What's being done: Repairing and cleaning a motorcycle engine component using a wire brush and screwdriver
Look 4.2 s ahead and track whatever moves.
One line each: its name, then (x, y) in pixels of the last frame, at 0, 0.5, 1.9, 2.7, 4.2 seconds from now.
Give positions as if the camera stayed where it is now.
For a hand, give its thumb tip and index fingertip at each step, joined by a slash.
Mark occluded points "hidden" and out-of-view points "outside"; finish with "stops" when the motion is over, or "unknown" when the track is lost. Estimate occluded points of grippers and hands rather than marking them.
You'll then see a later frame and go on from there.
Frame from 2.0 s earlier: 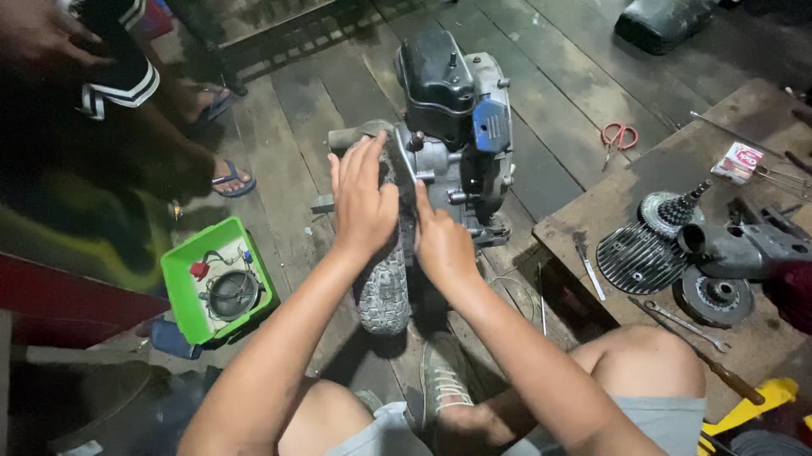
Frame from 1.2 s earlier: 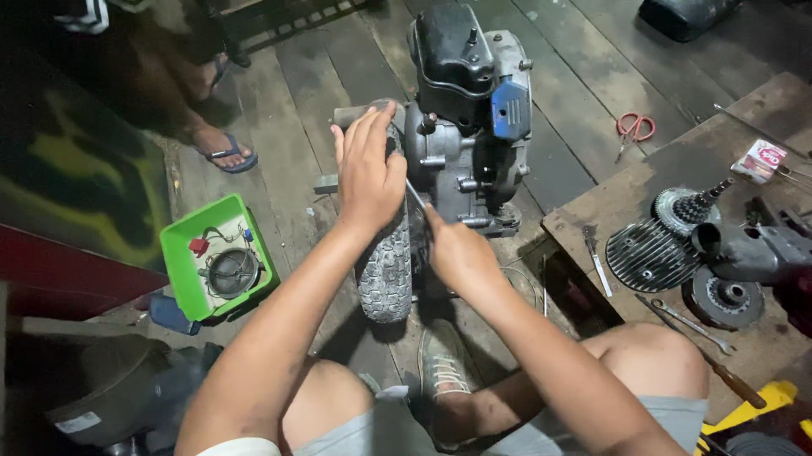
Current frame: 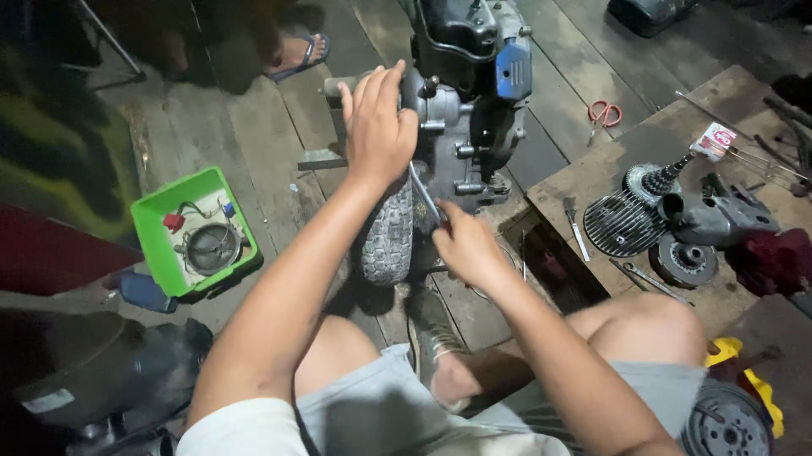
red-handled wire brush: (435, 213) (417, 199) (449, 204) (429, 186) (419, 152)
left hand: (404, 114)/(401, 67) (411, 131)/(416, 84) (413, 126)/(414, 76) (410, 121)/(411, 73) (407, 122)/(408, 74)
right hand: (445, 233)/(443, 202) (423, 254)/(422, 199) (477, 246)/(460, 214) (445, 219)/(436, 193) (422, 166)/(428, 176)

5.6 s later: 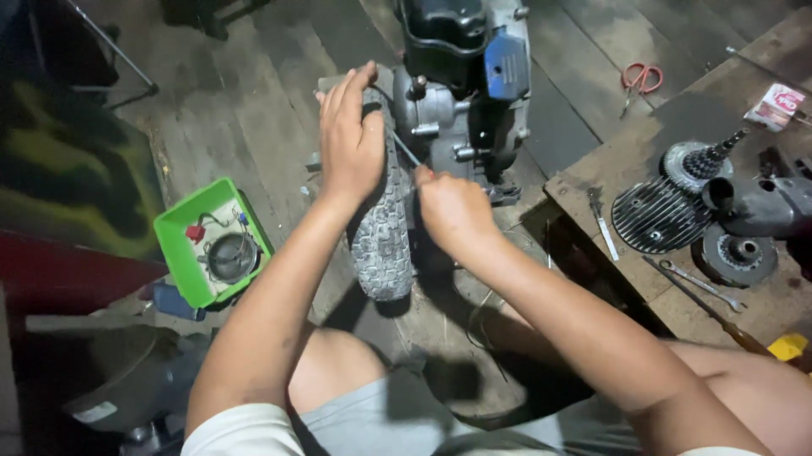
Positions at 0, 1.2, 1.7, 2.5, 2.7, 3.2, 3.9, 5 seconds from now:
red-handled wire brush: (415, 161) (429, 227) (442, 226) (425, 252) (434, 254) (465, 165) (416, 101) (428, 154)
right hand: (433, 190)/(435, 179) (445, 271)/(443, 233) (454, 267)/(456, 228) (441, 299)/(438, 257) (454, 292)/(451, 255) (494, 176)/(480, 168) (431, 149)/(429, 149) (434, 184)/(420, 182)

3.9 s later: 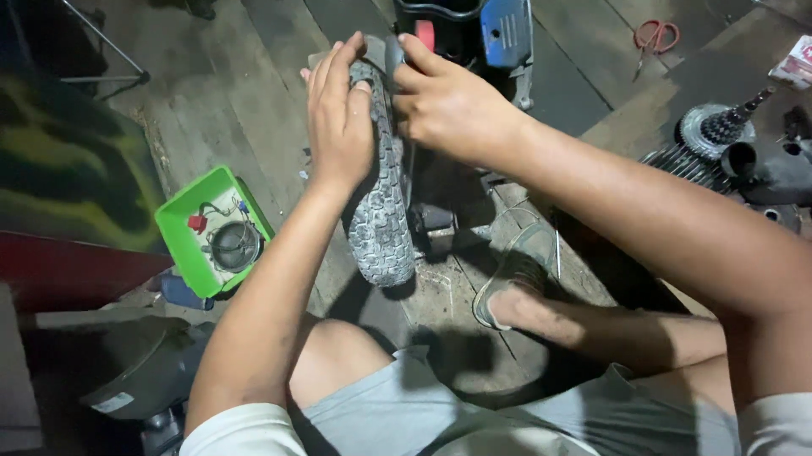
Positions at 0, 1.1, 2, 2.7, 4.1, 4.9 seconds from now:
red-handled wire brush: (403, 76) (419, 133) (416, 132) (414, 130) (420, 123) (449, 138)
left hand: (360, 89)/(358, 39) (352, 83)/(353, 34) (402, 117)/(401, 78) (399, 112)/(400, 77) (393, 110)/(396, 74) (376, 155)/(337, 129)
right hand: (422, 128)/(420, 128) (427, 165)/(413, 163) (414, 164)/(413, 166) (412, 154)/(412, 162) (412, 141)/(411, 142) (446, 141)/(453, 154)

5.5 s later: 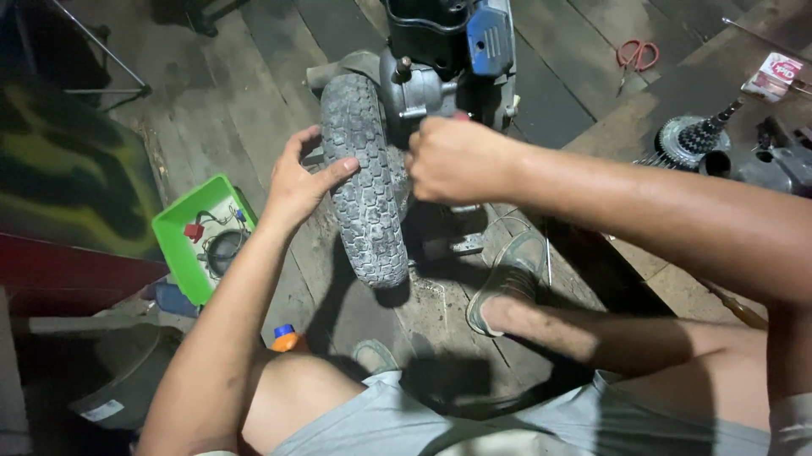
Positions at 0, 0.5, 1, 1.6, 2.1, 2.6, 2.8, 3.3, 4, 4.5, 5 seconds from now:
red-handled wire brush: (429, 155) (386, 103) (404, 119) (376, 116) (367, 112) (355, 105) (350, 99) stops
small thin metal scraper tool: hidden (603, 229) (597, 218) (594, 211) (527, 219) (407, 180) (396, 176) (407, 191) (402, 196) (407, 195) (408, 191)
left hand: (360, 159)/(319, 127) (392, 174)/(380, 136) (388, 149)/(386, 133) (394, 130)/(380, 132) (390, 130)/(374, 133) (369, 122)/(361, 116) (366, 117)/(357, 106) stops
right hand: (425, 169)/(438, 178) (419, 107)/(415, 99) (449, 157)/(438, 140) (602, 233)/(608, 224) (540, 228)/(537, 219) (409, 186)/(413, 177) (401, 189)/(406, 183) (409, 196)/(415, 199) (403, 203)/(406, 202) (407, 200)/(421, 206) (406, 200)/(417, 199)

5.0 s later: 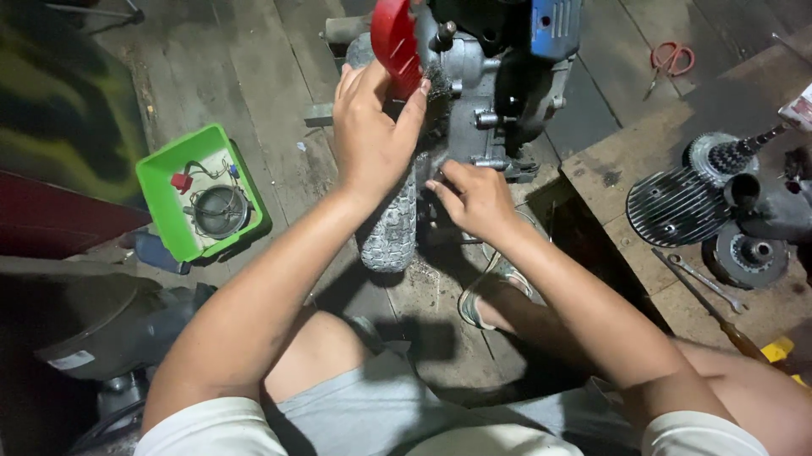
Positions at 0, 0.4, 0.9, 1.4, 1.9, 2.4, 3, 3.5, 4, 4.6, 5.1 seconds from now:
red-handled wire brush: (406, 68) (412, 71) (410, 67) (402, 24) (374, 41) (400, 69) (408, 74) (403, 77) stops
small thin metal scraper tool: (438, 175) (443, 166) (447, 169) (441, 182) (456, 170) (446, 163) (443, 143) (447, 134) (448, 140) (452, 115) (445, 121)
left hand: (422, 86)/(416, 78) (425, 95)/(417, 81) (423, 87)/(419, 75) (422, 34)/(398, 7) (392, 87)/(381, 34) (372, 76)/(412, 78) (402, 105)/(411, 88) (398, 108)/(410, 96) stops
right hand: (436, 183)/(449, 184) (441, 172)/(447, 175) (446, 177)/(454, 180) (440, 191)/(445, 190) (450, 179)/(453, 177) (454, 168)/(450, 170) (456, 162)/(444, 151) (458, 153)/(457, 150) (462, 154)/(459, 151) (469, 121)/(469, 114) (465, 130)/(458, 116)

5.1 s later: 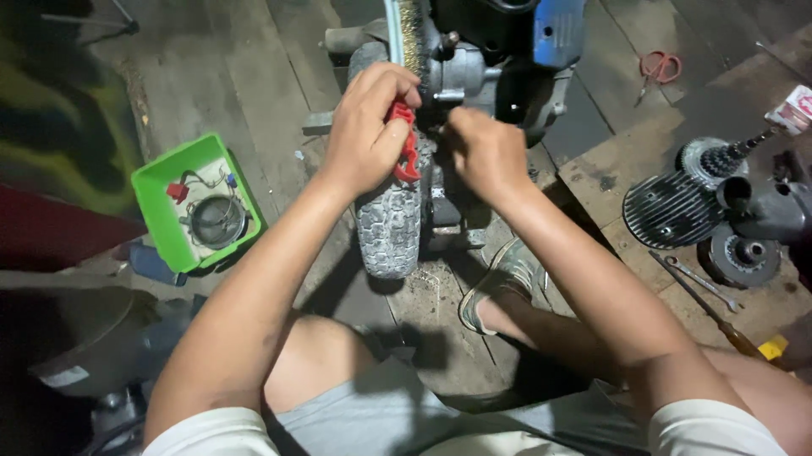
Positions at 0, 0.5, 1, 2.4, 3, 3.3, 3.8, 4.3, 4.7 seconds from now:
red-handled wire brush: (405, 89) (410, 84) (407, 86) (434, 105) stops
small thin metal scraper tool: (444, 128) (446, 127) (449, 124) (491, 118) (480, 124) (495, 120) (508, 112) (502, 106) (519, 99)
left hand: (400, 120)/(410, 107) (402, 120)/(415, 106) (399, 120)/(412, 107) (406, 142)/(435, 91) stops
right hand: (463, 137)/(457, 123) (457, 137)/(463, 132) (455, 128)/(467, 127) (496, 120)/(496, 119) (479, 132)/(482, 128) (500, 126)/(502, 124) (508, 128)/(510, 121) (502, 114)/(505, 111) (522, 106)/(528, 106)

